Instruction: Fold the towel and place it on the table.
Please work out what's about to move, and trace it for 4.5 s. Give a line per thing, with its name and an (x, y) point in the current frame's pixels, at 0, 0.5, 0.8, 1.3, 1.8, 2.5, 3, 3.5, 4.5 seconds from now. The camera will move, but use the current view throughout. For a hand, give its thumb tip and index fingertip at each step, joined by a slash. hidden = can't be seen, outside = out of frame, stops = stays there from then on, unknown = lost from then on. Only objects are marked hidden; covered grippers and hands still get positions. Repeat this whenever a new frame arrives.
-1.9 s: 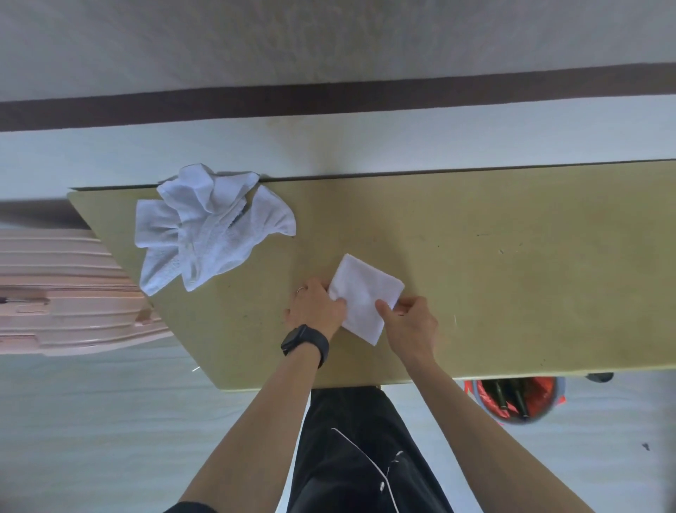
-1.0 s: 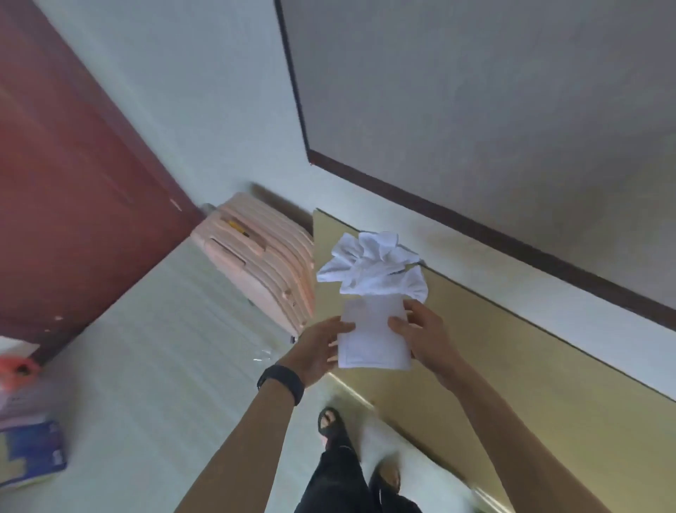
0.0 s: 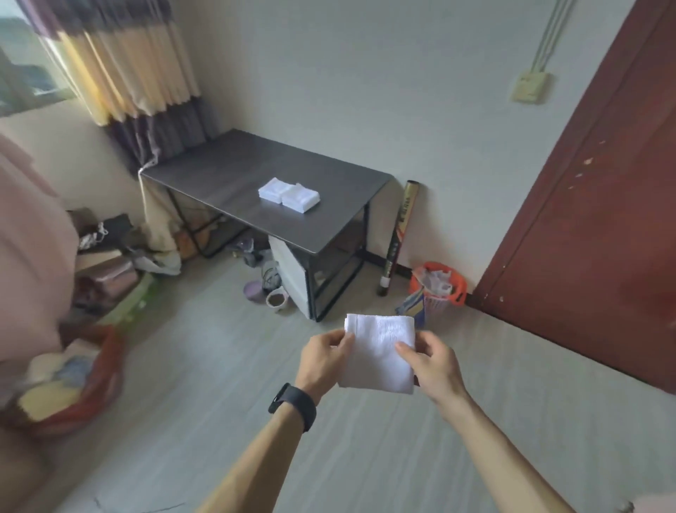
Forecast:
white towel: (378, 352) (306, 243) (287, 206) (270, 176) (271, 181) (274, 186) (274, 186) (274, 186) hidden
left hand: (350, 336)/(351, 356) (286, 231)/(286, 249) (270, 199)/(272, 212) (263, 171)/(264, 173) (264, 175)/(265, 178) (269, 184)/(274, 179) (272, 189)/(275, 183) (305, 179)/(312, 179) (622, 451)/(644, 471)
right hand: (396, 344)/(399, 341) (318, 235)/(322, 236) (298, 199)/(301, 201) (281, 173)/(281, 177) (282, 180)/(281, 182) (275, 190)/(283, 181) (274, 191)/(284, 190) (317, 182)/(322, 179) (618, 498)/(637, 501)

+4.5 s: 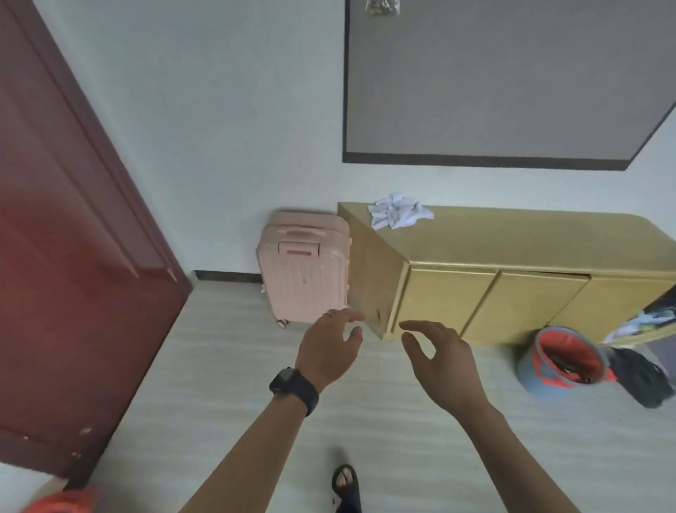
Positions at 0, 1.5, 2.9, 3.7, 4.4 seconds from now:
white towel: (397, 206) (397, 206) (471, 169) (487, 199) (469, 213)
left hand: (358, 329)/(364, 318) (403, 221)/(395, 216) (466, 133)/(467, 136) (459, 185)/(459, 186) (443, 195)/(441, 199)
right hand: (406, 336)/(398, 326) (435, 237)/(436, 228) (475, 141)/(473, 143) (519, 191)/(518, 192) (492, 199)/(491, 203)

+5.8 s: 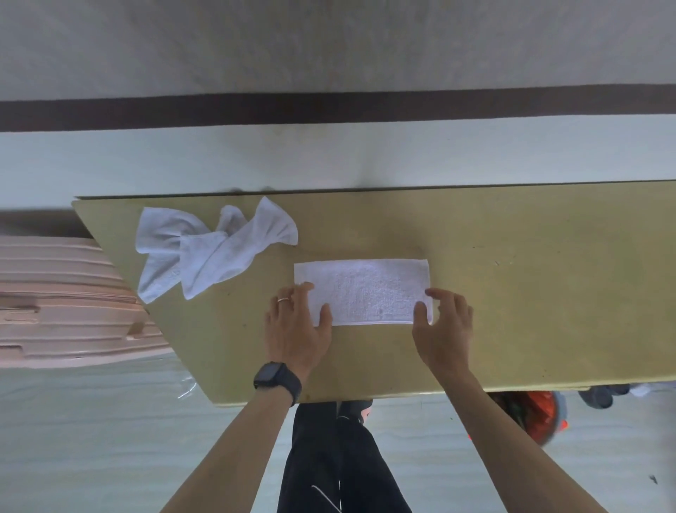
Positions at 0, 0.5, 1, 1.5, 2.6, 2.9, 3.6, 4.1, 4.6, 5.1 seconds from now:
white towel: (363, 291) (364, 290) (371, 300) (361, 310) (357, 300) (357, 300) (357, 301) (357, 296) (357, 296) (346, 311)
left hand: (324, 306)/(308, 288) (348, 296)/(321, 265) (357, 281)/(390, 256) (349, 402)/(346, 365) (333, 268)/(331, 263) (335, 266)/(335, 261) (330, 263)/(328, 268) (338, 282)/(334, 266) (346, 306)/(343, 270) (324, 306)/(305, 303)
right hand: (421, 305)/(427, 293) (384, 290)/(403, 259) (378, 365)/(390, 346) (387, 390)/(387, 364) (386, 271)/(381, 270) (386, 267)/(384, 267) (388, 266)/(387, 271) (384, 281)/(385, 272) (366, 302)/(379, 269) (357, 318)/(365, 289)

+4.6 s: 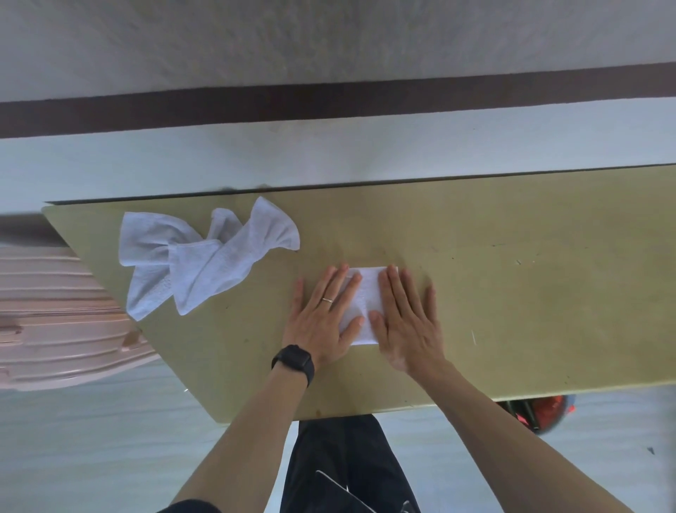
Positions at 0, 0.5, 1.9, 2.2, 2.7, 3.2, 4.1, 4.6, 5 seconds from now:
white towel: (365, 304) (356, 324) outside hidden hidden hidden outside outside outside
left hand: (356, 315)/(351, 276) (332, 319)/(311, 314) outside unknown
right hand: (377, 311)/(390, 274) (368, 330)/(376, 297) outside unknown

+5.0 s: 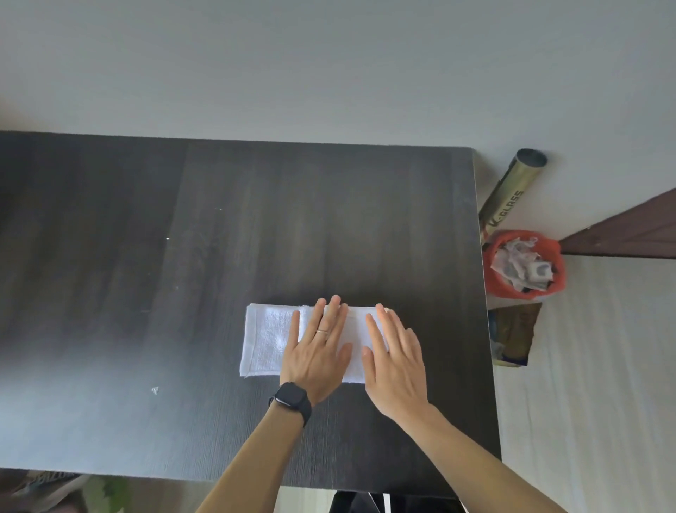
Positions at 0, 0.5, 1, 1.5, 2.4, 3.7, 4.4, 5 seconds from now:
left hand: (346, 344)/(338, 307) (346, 340)/(334, 305) (452, 391)/(444, 348) outside unknown
right hand: (370, 347)/(374, 317) (369, 336)/(376, 307) (549, 446)/(547, 411) outside unknown

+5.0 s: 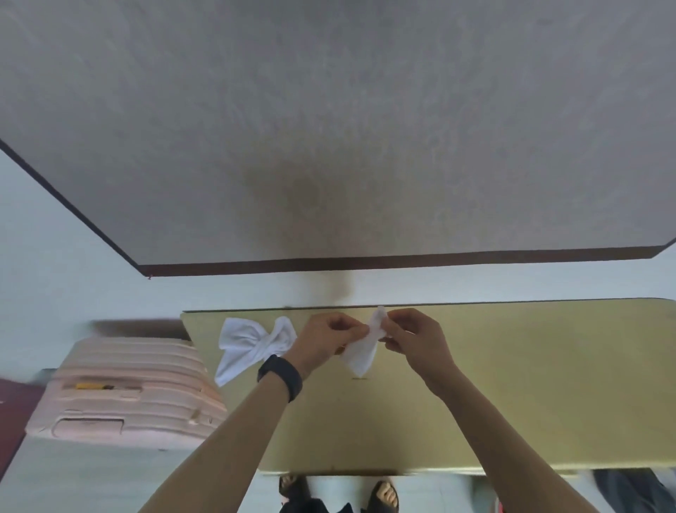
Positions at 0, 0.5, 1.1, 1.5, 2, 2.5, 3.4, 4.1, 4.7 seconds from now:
white towel with a small label: (364, 347) (366, 362) (369, 396) (368, 392) (364, 362) (367, 378) (367, 377) (364, 373) (359, 377)
left hand: (367, 328)/(365, 332) (339, 323)/(342, 322) (319, 383)/(317, 390) (324, 344)/(312, 354) (322, 342)/(320, 340) (322, 393)/(317, 394) (359, 384)/(354, 363) (349, 368)/(351, 339) (357, 452)/(350, 422)
right hand: (384, 316)/(384, 322) (420, 331)/(411, 332) (427, 384)/(431, 394) (412, 347)/(419, 357) (407, 338)/(407, 336) (413, 394)/(412, 399) (380, 371)/(383, 353) (388, 388)/(398, 381) (372, 449)/(378, 417)

